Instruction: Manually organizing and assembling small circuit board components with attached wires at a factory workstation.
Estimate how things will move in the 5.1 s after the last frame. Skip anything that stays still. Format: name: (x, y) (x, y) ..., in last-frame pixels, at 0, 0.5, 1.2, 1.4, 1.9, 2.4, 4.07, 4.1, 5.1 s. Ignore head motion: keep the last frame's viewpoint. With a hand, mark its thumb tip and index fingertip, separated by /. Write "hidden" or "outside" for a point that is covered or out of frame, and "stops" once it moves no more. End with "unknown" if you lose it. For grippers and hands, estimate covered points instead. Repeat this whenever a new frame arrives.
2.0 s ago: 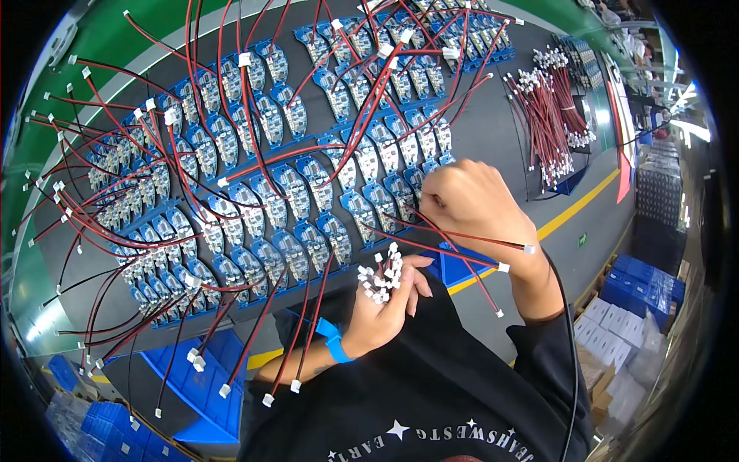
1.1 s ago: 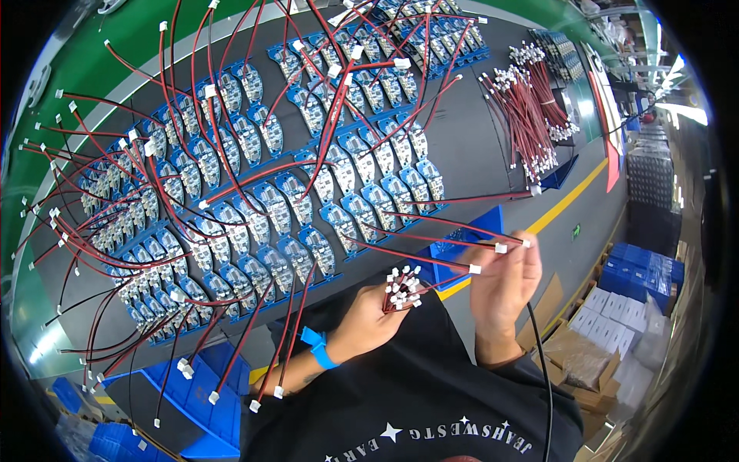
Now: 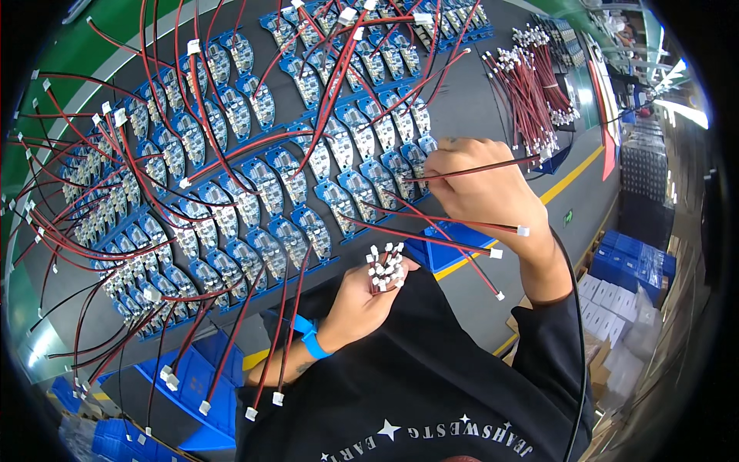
bundle of red and black wires with white connectors: (386, 269) (388, 268) (404, 258) (410, 262) (391, 287) (394, 290) (410, 285) (410, 285) (420, 310)
red and black wire with white connector: hidden hidden hidden (421, 274) (472, 269) (511, 170) (520, 163) stops
left hand: (400, 278)/(405, 270) (396, 282)/(407, 269) (412, 266)/(416, 259) (422, 276)/(420, 261) (427, 302)/(416, 294) (416, 298)/(413, 284) (420, 292)/(423, 271) (420, 293)/(423, 271) (424, 310)/(418, 305)
right hand: (440, 174)/(443, 174) (445, 196)/(447, 186) (449, 278)/(455, 262) (413, 287)/(426, 265) (533, 237)/(518, 232) (487, 174)/(484, 173) (475, 157)/(477, 161) (475, 159)/(478, 162) (546, 277)/(533, 248)

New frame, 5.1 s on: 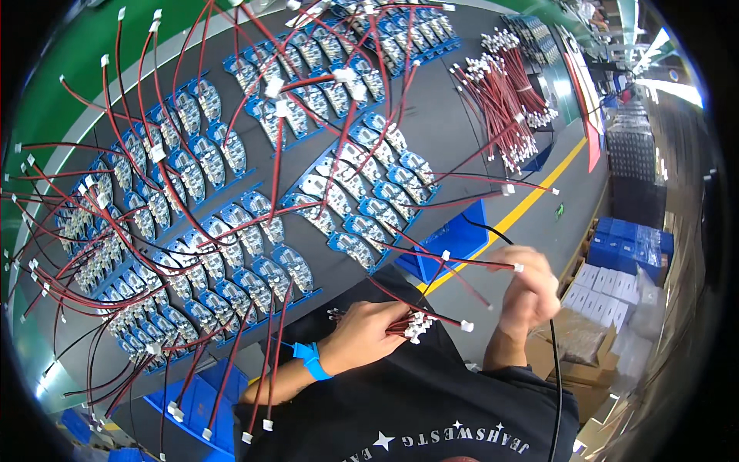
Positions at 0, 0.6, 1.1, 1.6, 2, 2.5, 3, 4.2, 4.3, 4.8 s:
bundle of red and black wires with white connectors: (406, 327) (405, 329) (486, 337) (515, 84) (509, 89) (509, 89) (509, 89) (509, 89) (509, 89) hidden
row of blue circuit boards with red wires: (102, 261) (102, 261) (102, 261) (102, 261) (102, 261) (102, 261) (102, 261) (102, 261) (102, 261) (86, 257)
row of blue circuit boards with red wires: (78, 219) (78, 219) (78, 219) (78, 219) (78, 219) (78, 219) (78, 219) (78, 219) (78, 219) (63, 223)
left hand: (411, 326)/(405, 322) (416, 325)/(424, 313) (523, 332)/(536, 307) (429, 379)/(446, 361) (245, 366)/(256, 369) (272, 305)/(276, 307) (240, 301)/(244, 307) (130, 414)/(163, 428) (63, 340)/(85, 335) (63, 213)/(68, 213)
right hand: (522, 290)/(509, 262) (431, 353)/(433, 321) (471, 329)/(496, 272) (521, 112)/(537, 100) (443, 269)/(446, 270) (371, 241)/(366, 225) (433, 281)/(422, 294) (317, 327)/(326, 329) (267, 381)/(265, 374) (199, 352)/(179, 345)

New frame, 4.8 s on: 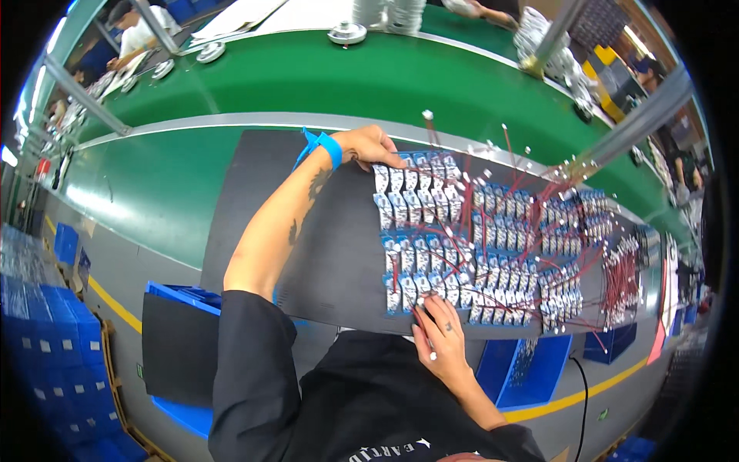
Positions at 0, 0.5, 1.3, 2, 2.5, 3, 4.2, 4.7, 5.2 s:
row of blue circuit boards with red wires: (418, 208) (266, 255) (269, 294) (236, 318) (250, 308) (197, 311) (232, 322) (261, 313) (246, 306)
row of blue circuit boards with red wires: (416, 173) (309, 250) (341, 218) (324, 215) stops
thin blue edge strip: hidden hidden hidden hidden hidden hidden hidden (246, 259) (216, 259)
left hand: (407, 166)/(392, 167) (252, 282)/(250, 282) (241, 264)/(262, 264) (221, 277)/(232, 292) (242, 277)/(253, 287) (176, 288)/(193, 291) (214, 297)/(239, 311) (248, 313)/(264, 323) (229, 304)/(251, 304)
right hand: (420, 326)/(422, 310) (353, 235)/(322, 232) (346, 191)/(357, 191) (258, 266)/(255, 263) (257, 281)/(253, 274) (272, 234)/(273, 227) (264, 273)/(259, 266) (260, 296)/(253, 292) (254, 305)/(240, 287)

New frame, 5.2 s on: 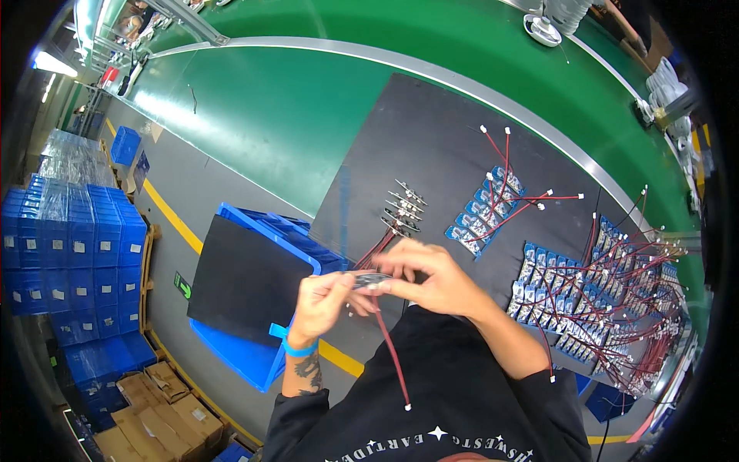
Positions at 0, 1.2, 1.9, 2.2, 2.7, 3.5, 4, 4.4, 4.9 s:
row of blue circuit boards with red wires: (369, 281) (398, 218) (400, 210) (402, 203) (429, 112) (433, 99) stops
row of blue circuit boards with red wires: (486, 210) (486, 210) (486, 210) (486, 210) (486, 210) (455, 208) (444, 242) (443, 253) (404, 255)
thin blue edge strip: (344, 219) (436, 176) (462, 198) stops
thin blue edge strip: hidden hidden hidden hidden hidden (481, 203) (465, 240) (457, 259) (447, 262)
left hand: (349, 275)/(371, 277) (396, 267)/(376, 269) (388, 237)/(379, 236) (390, 227)/(381, 226) (418, 131)/(409, 128) (435, 209)/(448, 213) (424, 220)/(441, 225) (429, 224)/(440, 240) (397, 211)/(409, 236)
right hand: (385, 285)/(374, 262) (420, 212)/(421, 204) (376, 321)/(387, 307) (361, 281)/(340, 283) (458, 270)/(485, 249) (446, 273)/(467, 243) (429, 298)/(435, 307) (424, 311)/(426, 321) (459, 228)/(436, 261)

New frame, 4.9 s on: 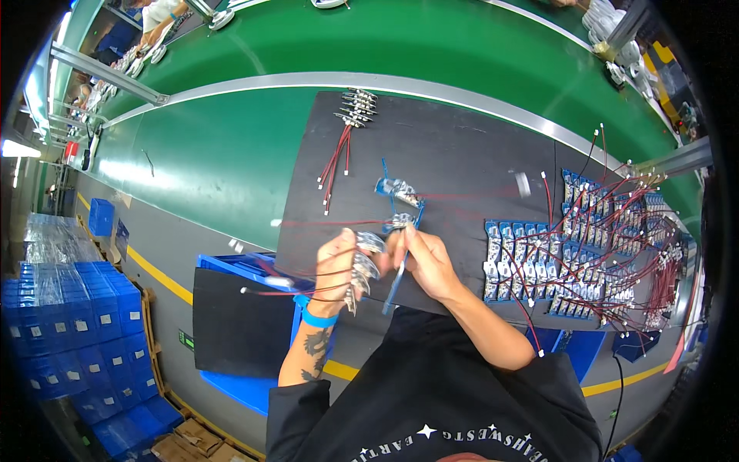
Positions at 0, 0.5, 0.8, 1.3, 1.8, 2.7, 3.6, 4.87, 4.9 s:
row of blue circuit boards with red wires: (364, 266) (374, 224) (390, 235) (384, 250) (373, 237) (373, 237) (371, 243) (365, 254) (365, 254)
thin blue edge strip: (403, 263) (451, 219) (454, 226) (454, 228) (446, 281) (415, 343) (388, 215) stops
left hand: (346, 226)/(366, 246) (354, 205)/(358, 222) (387, 226)/(380, 232) (385, 278)/(388, 262) (371, 255)/(371, 229) (364, 284)/(386, 307) (365, 263)/(350, 256) (373, 289)/(362, 280) (371, 288)/(363, 281)
right hand: (407, 227)/(394, 265) (457, 193)/(434, 219) (460, 200)/(434, 225) (462, 202)/(435, 226) (443, 267)/(433, 306) (406, 289)/(407, 308) (423, 255)/(424, 243) (384, 259)/(381, 250) (383, 246)/(379, 235)

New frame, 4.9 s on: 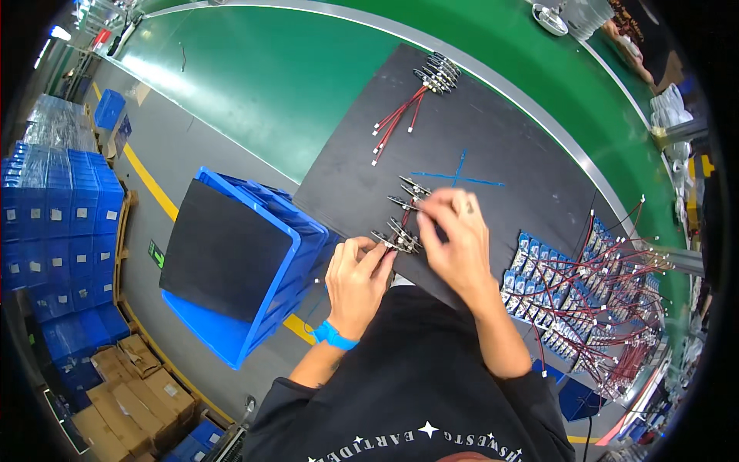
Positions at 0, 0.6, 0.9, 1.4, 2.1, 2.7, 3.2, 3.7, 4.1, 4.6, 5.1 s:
row of blue circuit boards with red wires: (404, 219) (396, 228) (397, 225) (393, 226) (422, 99) (423, 103) stops
blue circuit board panel with red wires: (538, 280) (538, 280) (538, 280) (538, 280) (538, 280) (538, 280) (538, 280) (538, 280) (539, 289) (504, 282) (449, 249)
row of blue circuit boards with red wires: hidden hidden hidden hidden hidden hidden hidden hidden hidden (510, 294) (531, 242)
thin blue edge strip: (458, 178) (458, 178) (458, 178) (458, 178) (458, 178) (449, 179) (474, 179) (512, 195) (547, 211) stops
thin blue edge strip: (456, 182) (456, 182) (456, 182) (456, 182) (456, 182) (459, 203) (482, 237) (499, 265) stops
left hand: (391, 256)/(385, 247) (381, 254)/(375, 250) (369, 260)/(371, 252) (379, 255)/(377, 242) (402, 118)/(399, 111) (401, 124)/(399, 116) (447, 201)/(450, 178) (504, 235)/(522, 209) (540, 257)/(534, 243) (492, 243)/(490, 246) (440, 215)/(456, 226)
right hand: (425, 218)/(427, 205) (411, 221)/(412, 202) (401, 252)/(409, 203) (415, 225)/(412, 209) (451, 95)/(448, 84) (456, 194)/(470, 172) (474, 209)/(478, 204) (464, 339)/(463, 347) (508, 329)/(489, 323) (534, 291)/(519, 277) (552, 230)/(540, 242)

